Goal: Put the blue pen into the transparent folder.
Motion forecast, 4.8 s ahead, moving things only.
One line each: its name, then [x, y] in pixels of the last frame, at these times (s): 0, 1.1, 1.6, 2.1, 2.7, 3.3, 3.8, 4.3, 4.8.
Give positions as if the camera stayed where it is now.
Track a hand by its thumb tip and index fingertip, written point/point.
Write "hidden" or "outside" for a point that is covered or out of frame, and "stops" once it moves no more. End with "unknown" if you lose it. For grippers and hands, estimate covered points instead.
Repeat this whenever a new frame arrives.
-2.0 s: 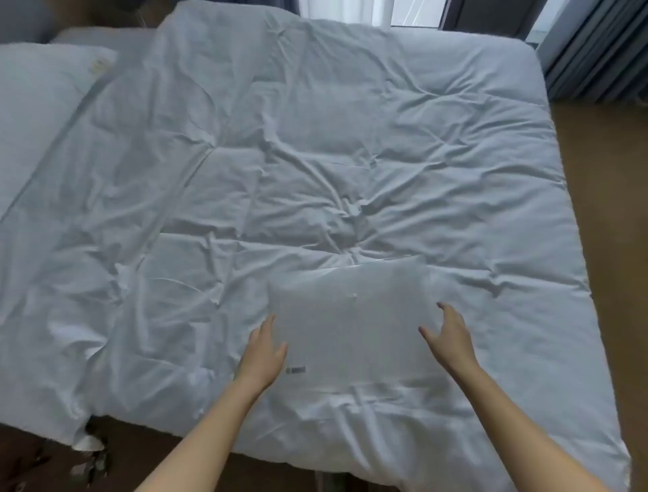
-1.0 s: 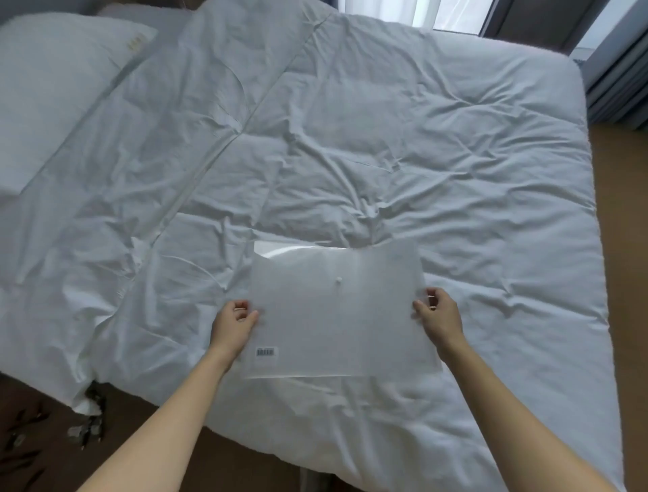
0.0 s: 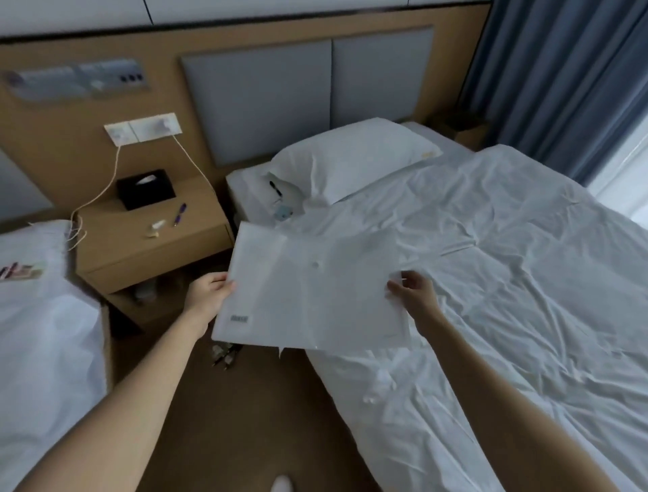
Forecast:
transparent plastic folder: [314, 290] [323, 211] [338, 231] [336, 235] [336, 225] [270, 188] [167, 240] [147, 295] [189, 351]
left hand: [235, 282]/[229, 275] [280, 199]/[276, 199] [299, 216]/[298, 215] [300, 222]/[297, 222] [298, 215]/[295, 214] [220, 185]/[220, 183] [100, 264]/[99, 262] [86, 338]/[82, 337] [150, 380]/[148, 378]
right hand: [391, 286]/[391, 280] [372, 224]/[375, 221] [378, 248]/[383, 247] [379, 249]/[386, 250] [378, 238]/[382, 240] [321, 194]/[325, 193] [229, 222]/[231, 221] [202, 267]/[204, 267] [226, 327]/[228, 325]

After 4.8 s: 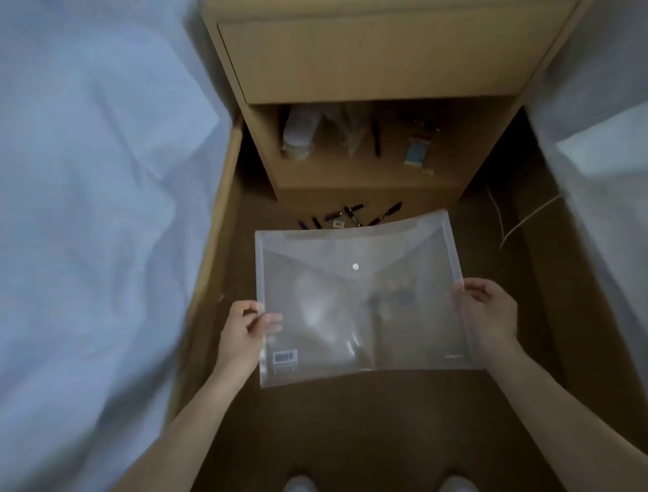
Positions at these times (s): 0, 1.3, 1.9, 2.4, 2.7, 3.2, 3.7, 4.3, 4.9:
transparent plastic folder: [361, 300] [340, 364] [338, 362] [336, 366] [328, 369] [332, 367] [332, 370] [328, 356] [311, 336]
left hand: [267, 315]/[266, 311] [335, 359]/[321, 329] [332, 361]/[320, 330] [329, 364]/[318, 332] [321, 364]/[316, 332] [353, 366]/[358, 337] [346, 356]/[342, 349] [342, 357]/[326, 341] [303, 328]/[303, 322]
right hand: [455, 284]/[460, 278] [356, 350]/[354, 319] [351, 339]/[347, 327] [346, 328]/[348, 329] [362, 312]/[362, 321] [379, 330]/[378, 331] [385, 333]/[383, 335] [387, 342]/[389, 339] [380, 325]/[380, 331]

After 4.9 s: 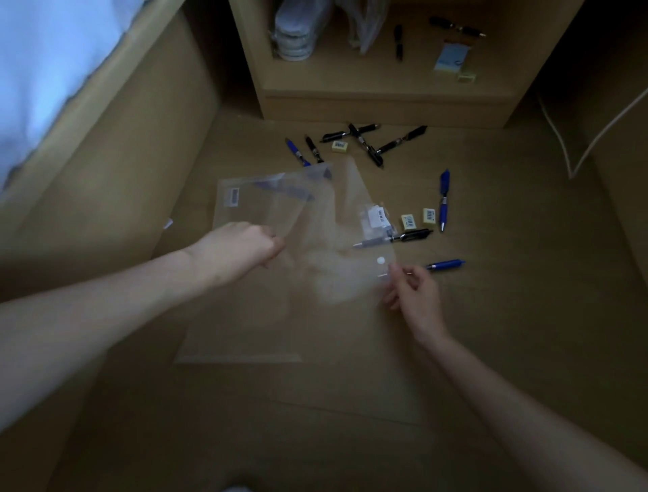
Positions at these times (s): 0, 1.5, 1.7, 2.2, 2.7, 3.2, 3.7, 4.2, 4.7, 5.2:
transparent plastic folder: [281, 269] [302, 277] [303, 275] [288, 278] [293, 280] [280, 283] [312, 280] [312, 277] [303, 269] [286, 251]
blue pen: [427, 268] [427, 268] [427, 268] [427, 268] [427, 268] [431, 253] [330, 299] [315, 296] [312, 288] [295, 268]
small clear packet with white label: [406, 274] [406, 274] [411, 285] [414, 287] [450, 292] stops
left hand: [270, 254]/[272, 248] [302, 249]/[299, 233] [309, 254]/[310, 237] [297, 258]/[299, 241] [307, 254]/[307, 238] [288, 258]/[286, 243] [308, 286]/[324, 266] [298, 289]/[324, 264] [296, 274]/[316, 250] [287, 234]/[292, 216]
right hand: [390, 264]/[389, 273] [401, 279]/[401, 280] [432, 275]/[432, 277] [419, 285]/[424, 286] [455, 282]/[467, 264] [441, 258]/[435, 249] [342, 307]/[332, 294] [326, 303]/[316, 288] [345, 281]/[338, 270] [463, 219]/[447, 202]

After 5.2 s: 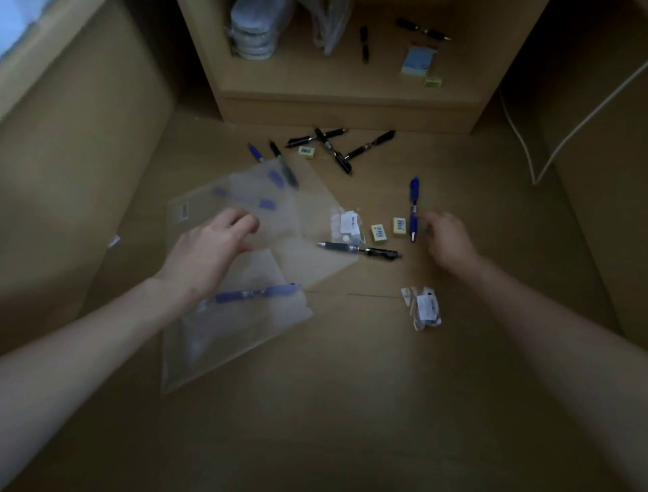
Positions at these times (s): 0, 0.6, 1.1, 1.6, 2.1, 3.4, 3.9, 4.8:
transparent plastic folder: [245, 272] [246, 251] [255, 258] [254, 254] [197, 280] [193, 271] [197, 282] [200, 277]
blue pen: [253, 293] [257, 268] [267, 275] [267, 269] [206, 305] [209, 290] [208, 305] [210, 292]
blue pen: [414, 208] [419, 245] [425, 249] [285, 254] [228, 292] [207, 281] [207, 293] [208, 282]
blue pen: [245, 198] [245, 198] [245, 198] [245, 198] [245, 198] [249, 196] [278, 170] [226, 276]
left hand: [246, 252]/[250, 233] [245, 241]/[246, 221] [259, 248]/[262, 231] [252, 235]/[253, 220] [203, 281]/[198, 251] [185, 257]/[176, 239] [195, 266]/[190, 243] [202, 274]/[200, 248]
right hand: [433, 228]/[416, 211] [404, 251]/[399, 241] [433, 253]/[428, 247] [296, 253]/[294, 245] [246, 290]/[248, 278] [254, 208]/[263, 196] [308, 174]/[309, 172] [230, 273]/[230, 264]

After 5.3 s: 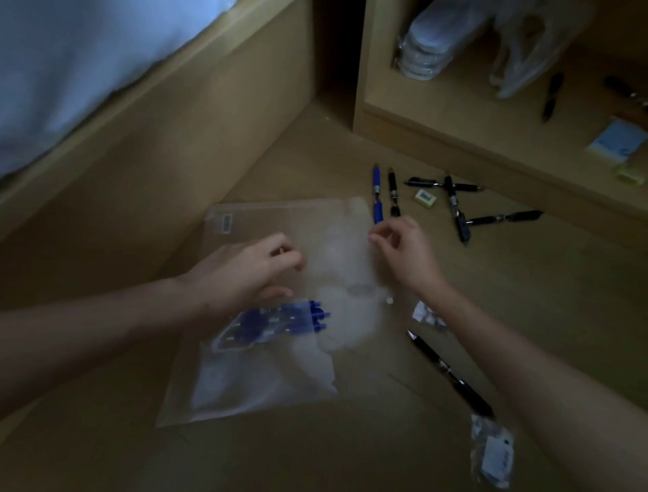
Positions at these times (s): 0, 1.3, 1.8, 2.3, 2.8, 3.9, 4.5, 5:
transparent plastic folder: [275, 307] [295, 298] [291, 301] [307, 291] [339, 256] [397, 128] hidden hidden
blue pen: [283, 330] [304, 319] [292, 323] [315, 311] [347, 279] [431, 155] hidden hidden
blue pen: [286, 319] [304, 308] [292, 313] [316, 301] [349, 270] [430, 139] hidden hidden
blue pen: [280, 309] [302, 299] [288, 304] [315, 291] [349, 261] [456, 74] hidden hidden
blue pen: [377, 194] [364, 274] [302, 284] [311, 283] [345, 254] [429, 105] hidden hidden
left hand: [289, 299]/[299, 269] [322, 287]/[321, 261] [307, 287]/[308, 257] [322, 270]/[325, 245] [353, 234]/[358, 212] [400, 125]/[400, 99] unknown
right hand: [371, 235]/[370, 233] [375, 276]/[376, 271] [305, 287]/[302, 277] [377, 280]/[372, 271] [451, 247]/[446, 238] [558, 154]/[536, 143] unknown

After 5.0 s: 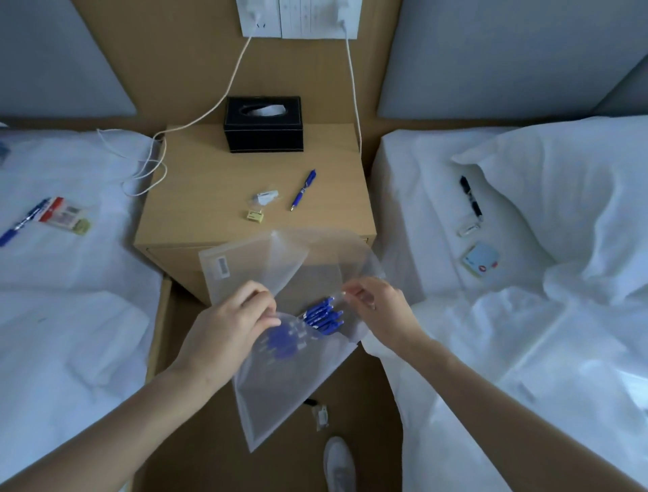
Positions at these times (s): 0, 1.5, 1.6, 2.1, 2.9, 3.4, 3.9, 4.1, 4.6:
transparent plastic folder: [289, 320] [170, 217] [176, 215] [201, 203] [194, 207] [178, 207] [85, 217] outside outside
blue pen: [309, 333] [184, 223] [192, 224] [217, 214] [212, 217] [200, 220] [101, 202] [12, 204] outside
blue pen: [307, 325] [182, 218] [190, 219] [215, 209] [209, 213] [196, 217] [95, 199] [2, 199] outside
blue pen: [303, 319] [177, 215] [185, 216] [211, 207] [204, 210] [191, 214] [87, 196] outside outside
blue pen: [301, 312] [174, 212] [181, 213] [207, 204] [201, 208] [187, 212] [81, 193] outside outside
blue pen: [303, 190] [303, 190] [302, 189] [305, 199] [207, 218] [202, 243] [84, 197] outside outside
left hand: [281, 314]/[265, 316] [154, 220]/[147, 227] [161, 219]/[154, 231] [194, 201]/[183, 221] [187, 212]/[177, 222] [170, 216]/[162, 224] [46, 196]/[44, 204] outside outside
right hand: [349, 293]/[343, 289] [302, 197]/[292, 188] [313, 191]/[300, 180] [317, 185]/[307, 185] [227, 205]/[213, 208] [224, 232]/[213, 229] [152, 173]/[139, 173] [91, 140]/[80, 141] [43, 205]/[33, 203]

